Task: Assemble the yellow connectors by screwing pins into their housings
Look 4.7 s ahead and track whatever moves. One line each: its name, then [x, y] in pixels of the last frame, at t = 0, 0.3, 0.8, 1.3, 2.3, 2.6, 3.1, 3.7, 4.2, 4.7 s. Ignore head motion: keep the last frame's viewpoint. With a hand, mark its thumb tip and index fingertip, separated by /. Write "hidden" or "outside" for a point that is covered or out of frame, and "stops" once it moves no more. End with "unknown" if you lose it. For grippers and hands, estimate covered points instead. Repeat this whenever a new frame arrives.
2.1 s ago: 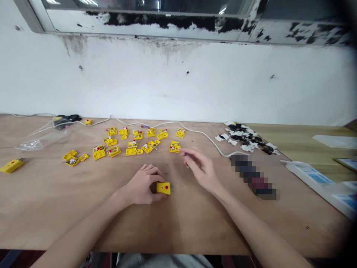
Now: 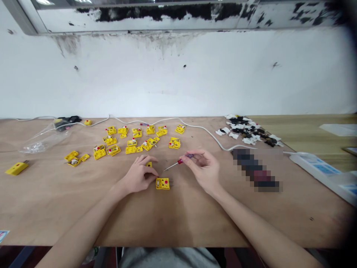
small screwdriver with purple and red handle: [180, 162] [182, 160] [183, 160] [186, 159] [178, 163] [176, 164] [175, 165] [174, 167] [177, 162] [184, 153]
left hand: [155, 176]/[158, 178] [159, 168]/[159, 173] [161, 167]/[159, 171] [161, 168]/[162, 171] [167, 185]/[168, 173] [167, 192]/[168, 181] [173, 192]/[174, 181] [172, 191]/[173, 181] [169, 181]/[172, 179] [160, 166]/[164, 164]
right hand: [183, 158]/[188, 155] [185, 157]/[192, 155] [187, 157]/[193, 154] [190, 153]/[195, 151] [183, 163]/[185, 149] [178, 166]/[179, 152] [176, 167]/[175, 154] [177, 167]/[172, 157] [181, 162]/[181, 150] [189, 151]/[194, 149]

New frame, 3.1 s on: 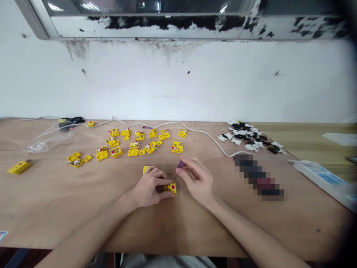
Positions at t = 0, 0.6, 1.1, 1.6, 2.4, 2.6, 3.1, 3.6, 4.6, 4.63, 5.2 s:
small screwdriver with purple and red handle: [178, 170] [177, 171] [181, 166] [188, 158] [180, 162] [174, 165] [183, 159] [190, 161] [182, 169] [182, 169] [179, 170]
tiny metal screw: hidden hidden hidden [165, 165] [160, 162] [156, 161] [162, 158] [171, 174] hidden hidden hidden
left hand: [175, 196]/[177, 185] [175, 196]/[176, 186] [172, 185]/[174, 183] [164, 170]/[168, 168] [158, 165]/[161, 161] [154, 162]/[158, 162] [163, 169]/[165, 163] [174, 199]/[175, 184] [175, 196]/[175, 187] stops
right hand: [179, 171]/[179, 159] [181, 171]/[176, 161] [185, 166]/[185, 155] [193, 156]/[198, 153] [184, 160]/[188, 160] [178, 164]/[181, 164] [187, 157]/[190, 157] [194, 158]/[202, 142] [182, 170]/[182, 158] [182, 170]/[182, 158] [181, 169]/[177, 159]

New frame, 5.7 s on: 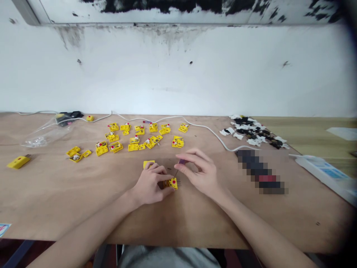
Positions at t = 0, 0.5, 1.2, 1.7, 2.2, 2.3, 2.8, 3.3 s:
right hand: [179, 165]/[175, 156] [181, 166]/[176, 158] [179, 167]/[177, 158] [180, 167]/[175, 154] [179, 170]/[176, 163] [179, 171]/[174, 163] [178, 171]/[170, 161] [179, 167]/[173, 156]

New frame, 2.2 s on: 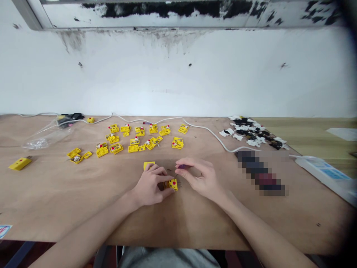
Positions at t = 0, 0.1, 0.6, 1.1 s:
right hand: [179, 171]/[176, 164] [179, 172]/[174, 164] [178, 172]/[170, 162] [179, 168]/[173, 157]

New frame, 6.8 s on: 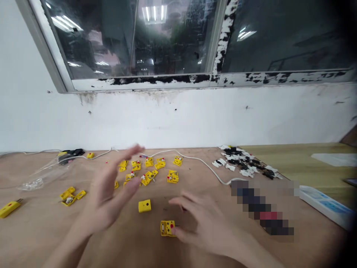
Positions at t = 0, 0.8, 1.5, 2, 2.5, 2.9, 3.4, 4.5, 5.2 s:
small screwdriver with purple and red handle: hidden [182, 194] [182, 194] [182, 194] [182, 194] hidden hidden [181, 187] [182, 186]
yellow connector body with red dot and pins: [168, 228] [168, 196] [167, 213] [181, 186] [162, 196] [166, 202] stops

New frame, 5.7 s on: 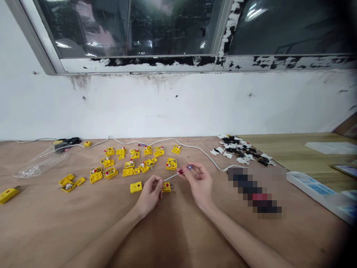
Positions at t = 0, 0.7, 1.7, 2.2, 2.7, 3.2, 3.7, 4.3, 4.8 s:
small screwdriver with purple and red handle: [181, 172] [183, 172] [177, 173] [176, 176] [176, 176] [175, 177] [171, 174] stops
left hand: [165, 179]/[162, 185] [166, 192]/[165, 181] stops
right hand: [184, 168]/[188, 165] [184, 168]/[187, 162] [176, 172]/[178, 165] [175, 175]/[176, 168] [176, 174]/[177, 167] [175, 175]/[176, 166] [172, 174]/[167, 166] [170, 173]/[163, 165] [167, 172]/[160, 165]

